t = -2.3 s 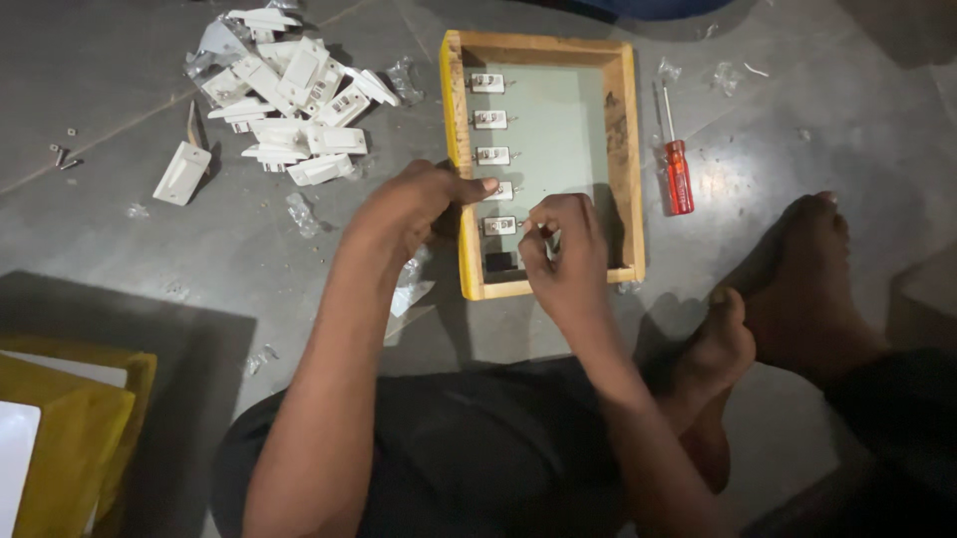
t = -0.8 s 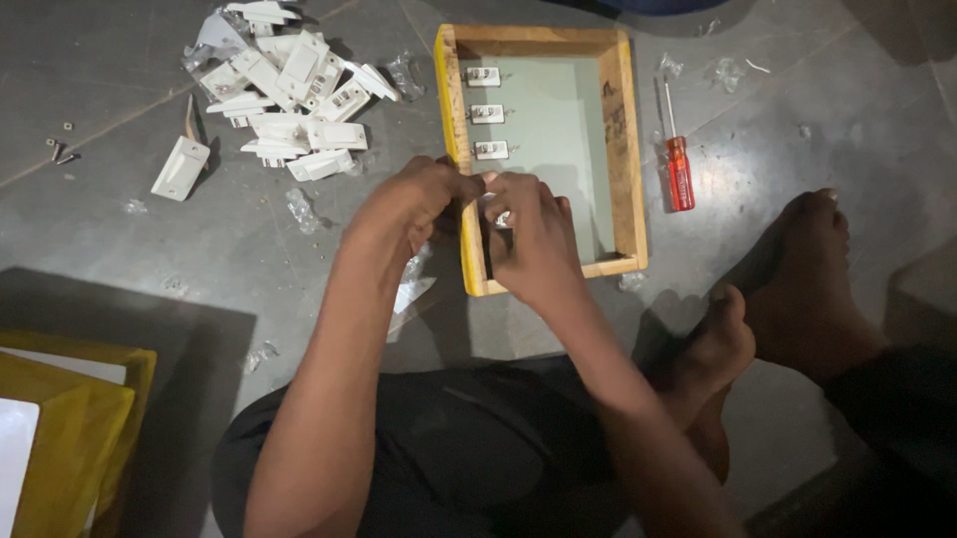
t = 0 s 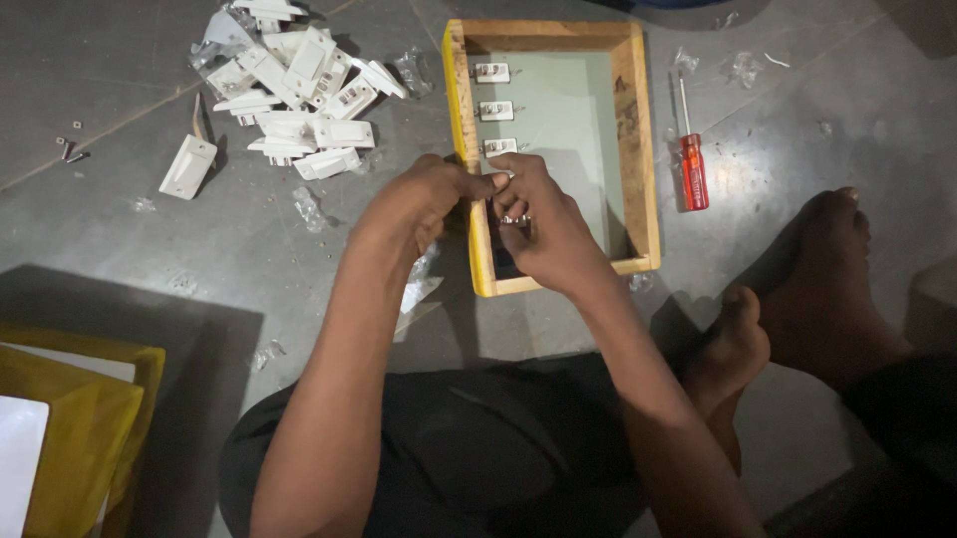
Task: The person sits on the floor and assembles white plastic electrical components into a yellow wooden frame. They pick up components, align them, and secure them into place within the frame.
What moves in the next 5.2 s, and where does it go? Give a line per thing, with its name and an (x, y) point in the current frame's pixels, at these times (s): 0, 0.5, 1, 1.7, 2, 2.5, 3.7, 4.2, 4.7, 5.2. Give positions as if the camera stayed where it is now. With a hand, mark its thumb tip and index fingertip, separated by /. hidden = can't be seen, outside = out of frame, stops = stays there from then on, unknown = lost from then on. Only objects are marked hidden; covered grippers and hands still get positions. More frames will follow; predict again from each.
right hand: (503, 229)/(499, 163) (506, 235)/(501, 167) (518, 235)/(504, 169) (528, 224)/(518, 165) (517, 235)/(516, 175) (513, 235)/(515, 170) (506, 232)/(509, 175) (494, 223)/(507, 169) (523, 230)/(545, 207) (489, 260)/(520, 226)

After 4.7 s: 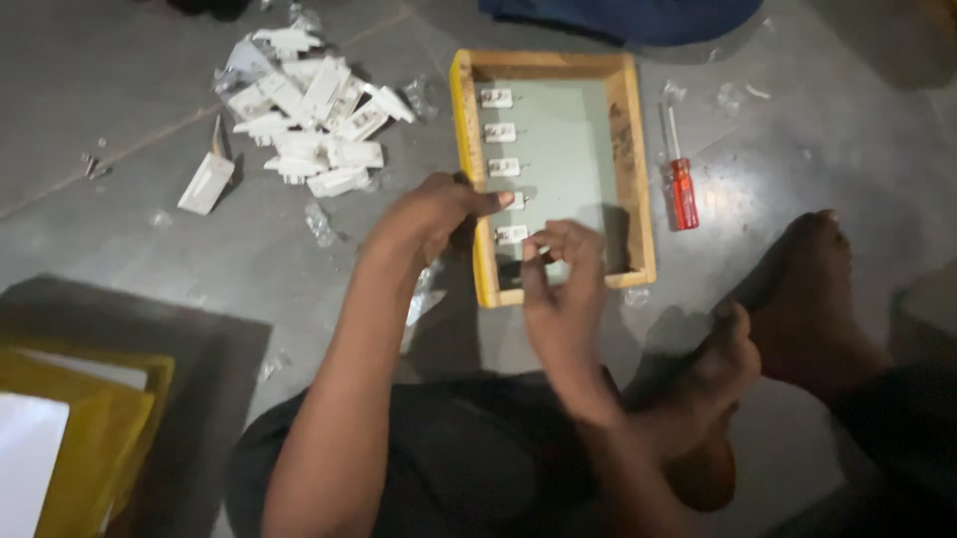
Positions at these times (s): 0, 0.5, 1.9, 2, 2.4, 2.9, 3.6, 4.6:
yellow wooden switchboard box with white face: (553, 176) (554, 176) (557, 177) (555, 178) (552, 180) (544, 165) (598, 216) (546, 163)
left hand: (507, 198)/(497, 203) (513, 198)/(497, 201) (508, 200)/(495, 202) (511, 195)/(503, 195) (514, 195)/(506, 197) (517, 185)/(473, 181) (628, 292)/(689, 248) (385, 119)/(399, 87)
right hand: (528, 247)/(549, 225) (494, 275)/(524, 243) (540, 266)/(560, 236) (534, 260)/(569, 232) (527, 263)/(556, 238) (614, 265)/(619, 261) (670, 256)/(641, 247) (646, 246)/(643, 238)

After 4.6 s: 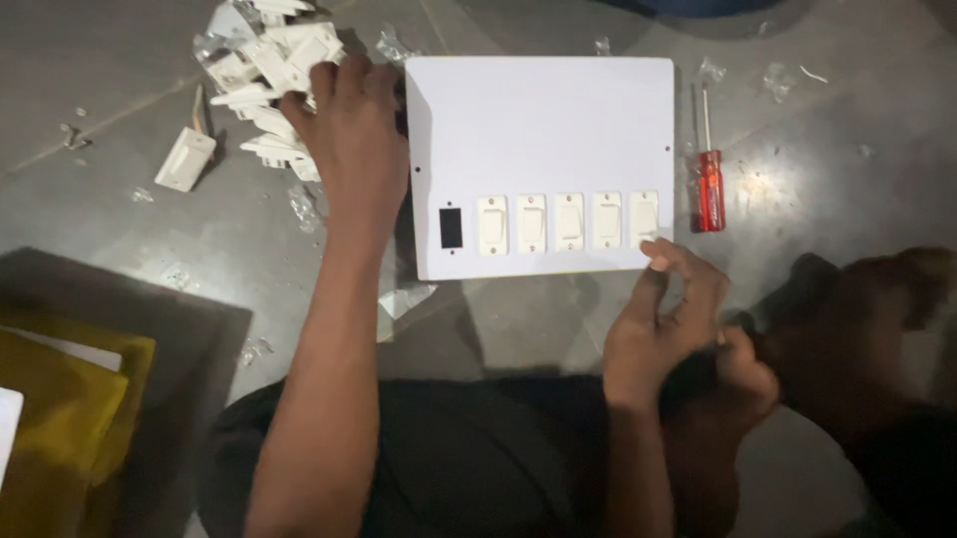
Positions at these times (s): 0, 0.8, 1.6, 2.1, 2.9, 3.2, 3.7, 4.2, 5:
white plastic switch: hidden (519, 231) (473, 224) stops
small clear plastic screw packet: hidden hidden hidden hidden hidden (391, 23) (551, 111) (535, 140) (534, 138)
left hand: (372, 101)/(387, 65) (506, 206)/(511, 204) (437, 190)/(446, 185) (404, 132)/(404, 131) (339, 84)/(350, 94) (367, 76)/(384, 92) (540, 132)/(544, 132) (523, 126)/(531, 134) (525, 131)/(523, 117)
right hand: (654, 260)/(652, 250) (520, 247)/(526, 215) (465, 241)/(486, 214) (488, 149)/(498, 141) outside (378, 5)/outside (561, 123)/(575, 110) (546, 149)/(549, 145) (539, 145)/(546, 141)

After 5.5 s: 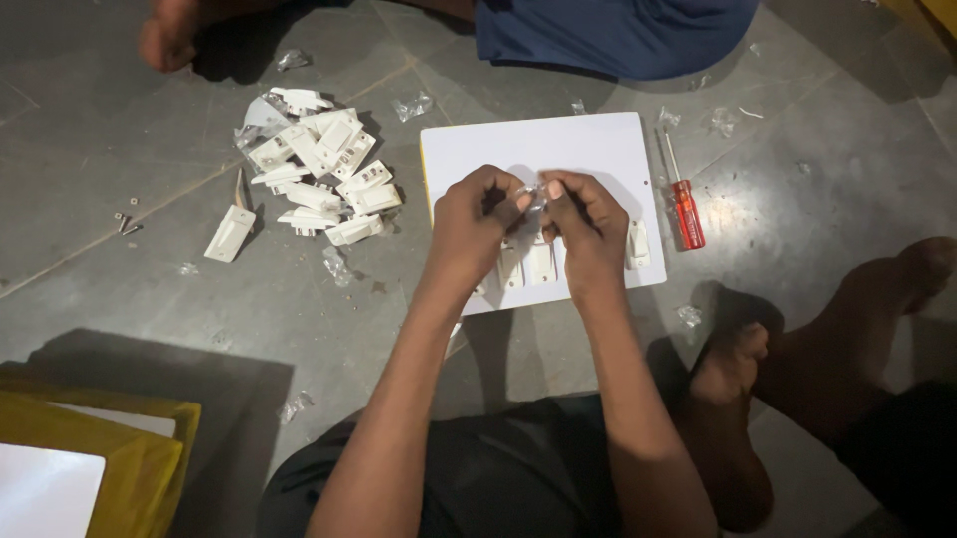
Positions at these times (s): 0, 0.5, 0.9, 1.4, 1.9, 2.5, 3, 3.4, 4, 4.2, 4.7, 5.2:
small clear plastic screw packet: (537, 196) (534, 205) (543, 211) (573, 214) (549, 190) (538, 206) (523, 201) (515, 209) (520, 215) (518, 218) (499, 213) (510, 204)
left hand: (527, 201)/(519, 200) (538, 205)/(521, 202) (537, 224)/(535, 206) (554, 247)/(567, 221) (538, 191)/(548, 200) (526, 200)/(529, 209) (523, 208)/(534, 232) (506, 213)/(504, 232) (504, 220)/(506, 211) (499, 226)/(509, 212) (492, 189)/(501, 195) (499, 197)/(509, 203)
right hand: (550, 189)/(544, 185) (534, 199)/(539, 199) (558, 210)/(557, 203) (623, 168)/(637, 157) (708, 173)/(720, 168) (548, 202)/(549, 208) (535, 209)/(532, 211) (533, 208)/(572, 186) (534, 213)/(564, 175) (531, 217)/(549, 184) (507, 222)/(518, 211) (515, 214)/(520, 195)

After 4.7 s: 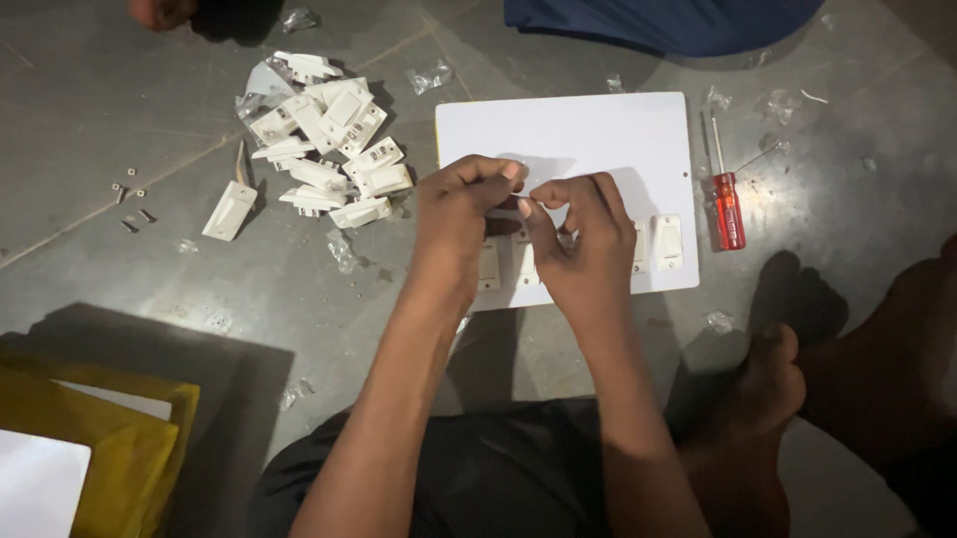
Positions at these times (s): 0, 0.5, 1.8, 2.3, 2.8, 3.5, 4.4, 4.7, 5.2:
small clear plastic screw packet: (519, 194) (531, 185) (540, 185) (547, 186) (406, 216) hidden hidden hidden hidden
small metal screw: hidden hidden hidden hidden hidden (559, 159) (477, 233) (481, 235) (486, 238)
left hand: (512, 167)/(522, 173) (520, 176)/(530, 184) (530, 182)/(530, 192) (537, 183)/(533, 190) (387, 206)/(357, 163) (468, 293)/(463, 234) (464, 288)/(457, 222) (471, 289)/(457, 229) (453, 208)/(449, 172)
right hand: (527, 205)/(539, 194) (537, 197)/(543, 175) (546, 194)/(555, 189) (553, 188)/(549, 191) (574, 205)/(573, 199) (562, 164)/(564, 157) (511, 248)/(477, 230) (533, 278)/(479, 240) (522, 185)/(516, 165)

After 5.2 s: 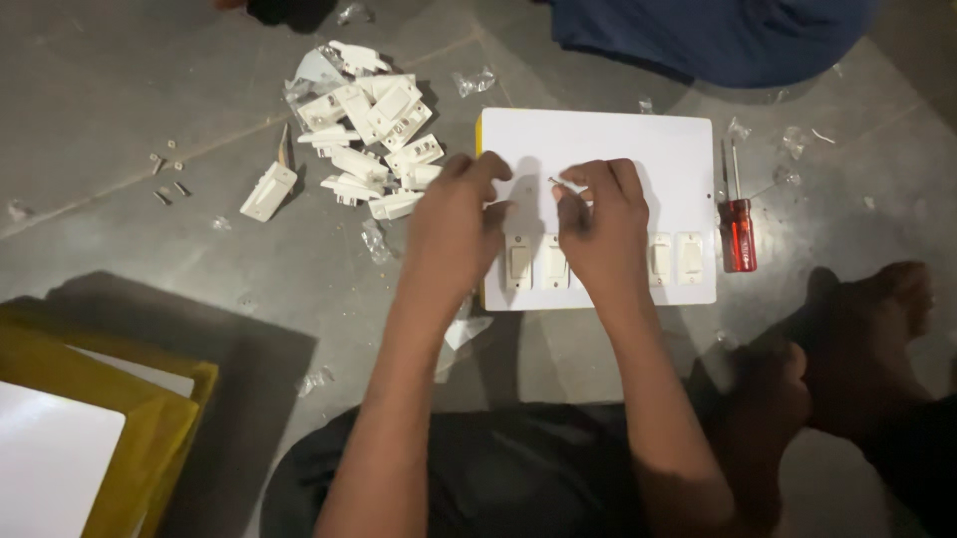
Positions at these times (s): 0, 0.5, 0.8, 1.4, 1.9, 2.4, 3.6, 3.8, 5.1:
small metal screw: (555, 181) (552, 183) (551, 191) (559, 212) (518, 290) stops
left hand: (502, 212)/(505, 176) (527, 194)/(539, 180) (528, 195)/(533, 187) (551, 219)/(552, 204) (526, 264)/(472, 197) (518, 264)/(473, 199) (510, 218)/(475, 195) (509, 219)/(475, 199) (514, 164)/(473, 192)
right hand: (570, 197)/(568, 177) (579, 215)/(560, 181) (583, 219)/(569, 194) (568, 223)/(578, 210) (534, 297)/(525, 290) (532, 290)/(528, 287) (598, 177)/(600, 170) (590, 186)/(590, 173) (727, 218)/(752, 213)

